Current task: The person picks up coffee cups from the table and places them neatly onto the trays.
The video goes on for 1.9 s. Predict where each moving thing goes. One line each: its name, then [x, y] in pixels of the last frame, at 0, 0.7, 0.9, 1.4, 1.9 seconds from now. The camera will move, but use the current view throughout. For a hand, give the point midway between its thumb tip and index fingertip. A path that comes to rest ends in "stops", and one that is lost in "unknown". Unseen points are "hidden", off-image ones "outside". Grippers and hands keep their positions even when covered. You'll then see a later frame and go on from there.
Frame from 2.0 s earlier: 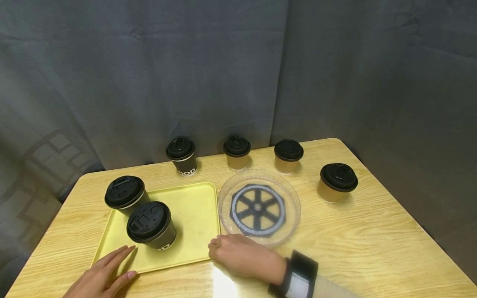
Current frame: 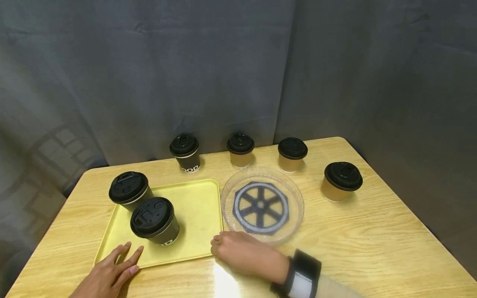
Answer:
right hand: [221, 259] [209, 228] [205, 210] [197, 183] [187, 164]

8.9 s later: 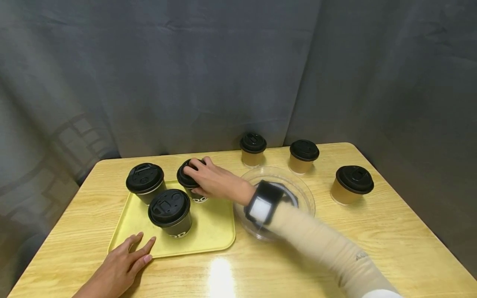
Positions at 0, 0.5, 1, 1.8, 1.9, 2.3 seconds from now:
right hand: [189, 184] [189, 185] [189, 185] [192, 179] [196, 177] [205, 170]

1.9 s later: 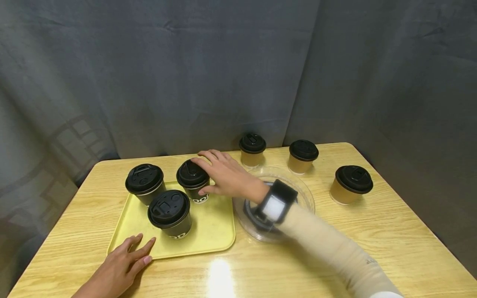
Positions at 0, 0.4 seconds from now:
right hand: [195, 177] [205, 170]

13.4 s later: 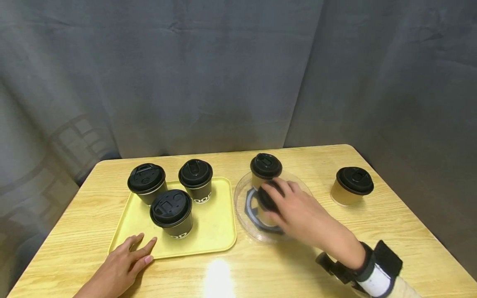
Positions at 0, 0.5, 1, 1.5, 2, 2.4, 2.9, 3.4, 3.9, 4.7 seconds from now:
left hand: [155, 254] [155, 253] [155, 254] [165, 257] [209, 249] [230, 238] [248, 233] [257, 235] [251, 235] [248, 225]
right hand: [265, 200] [264, 204] [264, 203] [291, 194] [307, 190] [312, 186] [320, 181] [323, 180] [326, 178] [331, 176]

